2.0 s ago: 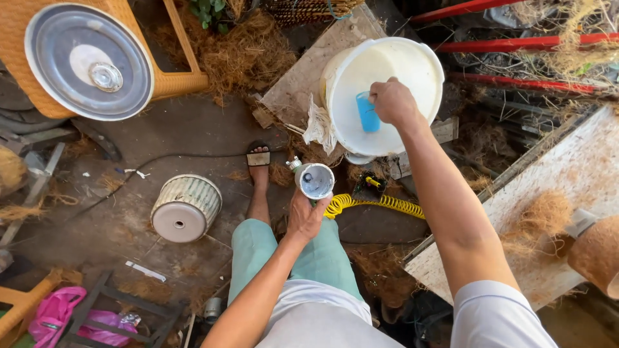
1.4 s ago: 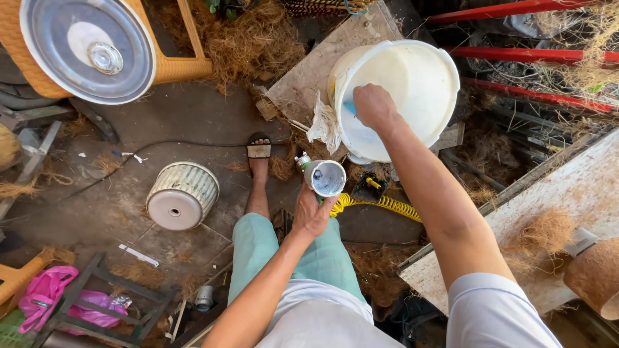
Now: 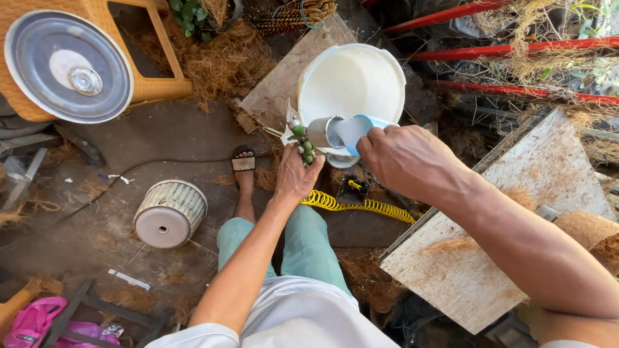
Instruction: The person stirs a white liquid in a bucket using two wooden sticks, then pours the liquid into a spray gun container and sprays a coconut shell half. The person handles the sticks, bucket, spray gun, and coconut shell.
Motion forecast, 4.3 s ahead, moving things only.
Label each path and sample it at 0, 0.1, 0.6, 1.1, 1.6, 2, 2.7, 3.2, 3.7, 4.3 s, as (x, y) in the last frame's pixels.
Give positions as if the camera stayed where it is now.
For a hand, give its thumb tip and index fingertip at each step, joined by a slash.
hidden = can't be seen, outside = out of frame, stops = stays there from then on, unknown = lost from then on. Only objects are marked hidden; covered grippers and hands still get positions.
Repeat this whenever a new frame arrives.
blue plastic cup: (360, 133) (358, 135) (364, 137) (368, 129) (345, 133) stops
green-handled spray gun: (317, 135) (316, 136) (317, 137) (315, 145) (307, 164) (303, 169) (268, 172) (199, 180) (126, 186) (114, 171)
small round spray gun cap: (85, 80) (85, 80) (85, 80) (85, 80) (85, 80) (85, 80) (85, 80) (85, 80) (76, 75) (42, 88)
left hand: (320, 156)/(307, 151) (321, 153)/(310, 148) (322, 155)/(310, 149) (319, 164)/(304, 147) (313, 182)/(301, 167) (309, 186)/(297, 170) (275, 190)/(259, 170) (208, 187)/(199, 171) (138, 180)/(122, 169) (128, 174)/(126, 164)
right hand: (370, 148)/(380, 158) (365, 146)/(376, 158) (371, 153)/(381, 163) (373, 147)/(372, 147) (350, 147)/(351, 149) (335, 162)/(337, 152) (241, 190)/(239, 161) (183, 115)/(188, 101) (83, 90)/(58, 51) (38, 95)/(45, 87)

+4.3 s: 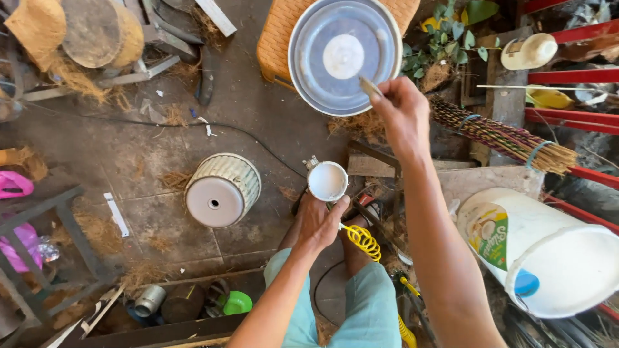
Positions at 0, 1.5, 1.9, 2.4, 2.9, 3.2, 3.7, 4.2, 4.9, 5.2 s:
green-handled spray gun: (326, 182) (345, 217) (317, 242) (347, 268) (429, 313) (448, 331) (484, 336) outside outside outside
small round spray gun cap: (370, 89) (347, 212) (314, 241) (332, 264) (422, 308) (441, 327) (478, 331) outside outside outside
large round bucket lid: (344, 56) (344, 56) (344, 57) (472, 125) (562, 272) (586, 287) (566, 271) (554, 269) stops
left hand: (349, 201)/(334, 181) (367, 232)/(341, 201) (343, 242)/(329, 219) (378, 276)/(369, 272) (454, 331)/(447, 299) outside/(464, 322) outside/(489, 326) outside outside outside
right hand: (373, 96)/(378, 92) (387, 148)/(387, 147) (351, 115)/(351, 115) (557, 186)/(553, 184) outside outside (564, 301)/(605, 279) outside outside outside

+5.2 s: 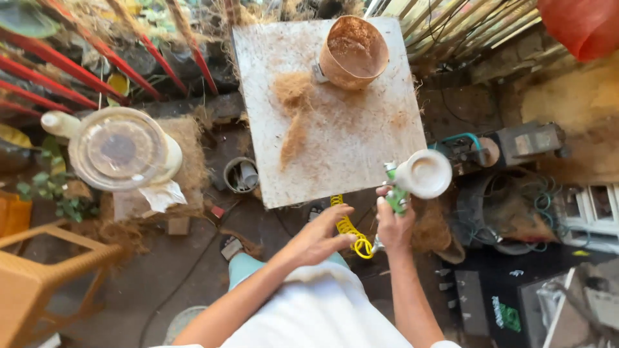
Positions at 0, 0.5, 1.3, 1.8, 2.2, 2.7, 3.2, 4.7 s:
green-handled spray gun: (407, 185) (455, 109) (453, 68) (440, 51) (440, 39) (453, 26) (475, 9) (465, 44)
small round spray gun cap: (427, 173) (467, 79) (463, 39) (436, 25) (435, 12) outside outside (463, 21)
brown coconut fiber bowl: (353, 52) (353, 52) (351, 52) (347, 54) (345, 55) (361, 49) (378, 42) (354, 45)
left hand: (356, 238)/(351, 207) (378, 172)/(363, 160) (362, 70)/(333, 80) (355, 71)/(332, 78) (360, 65)/(332, 78) (382, 66)/(338, 64) (395, 64)/(357, 45) (370, 47)/(340, 70)
right hand: (382, 198)/(380, 196) (444, 127)/(443, 136) (443, 93)/(446, 103) (445, 74)/(447, 81) (444, 64)/(448, 72) (454, 52)/(456, 60) (469, 40)/(470, 55) (469, 64)/(462, 70)

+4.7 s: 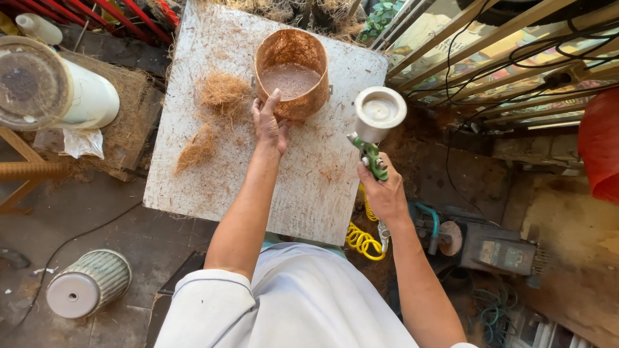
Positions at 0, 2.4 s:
green-handled spray gun: (373, 136) outside
brown coconut fiber bowl: (291, 74) (435, 122)
left hand: (278, 88)/(258, 96) (440, 158)/(407, 128)
right hand: (364, 162)/(362, 164) outside

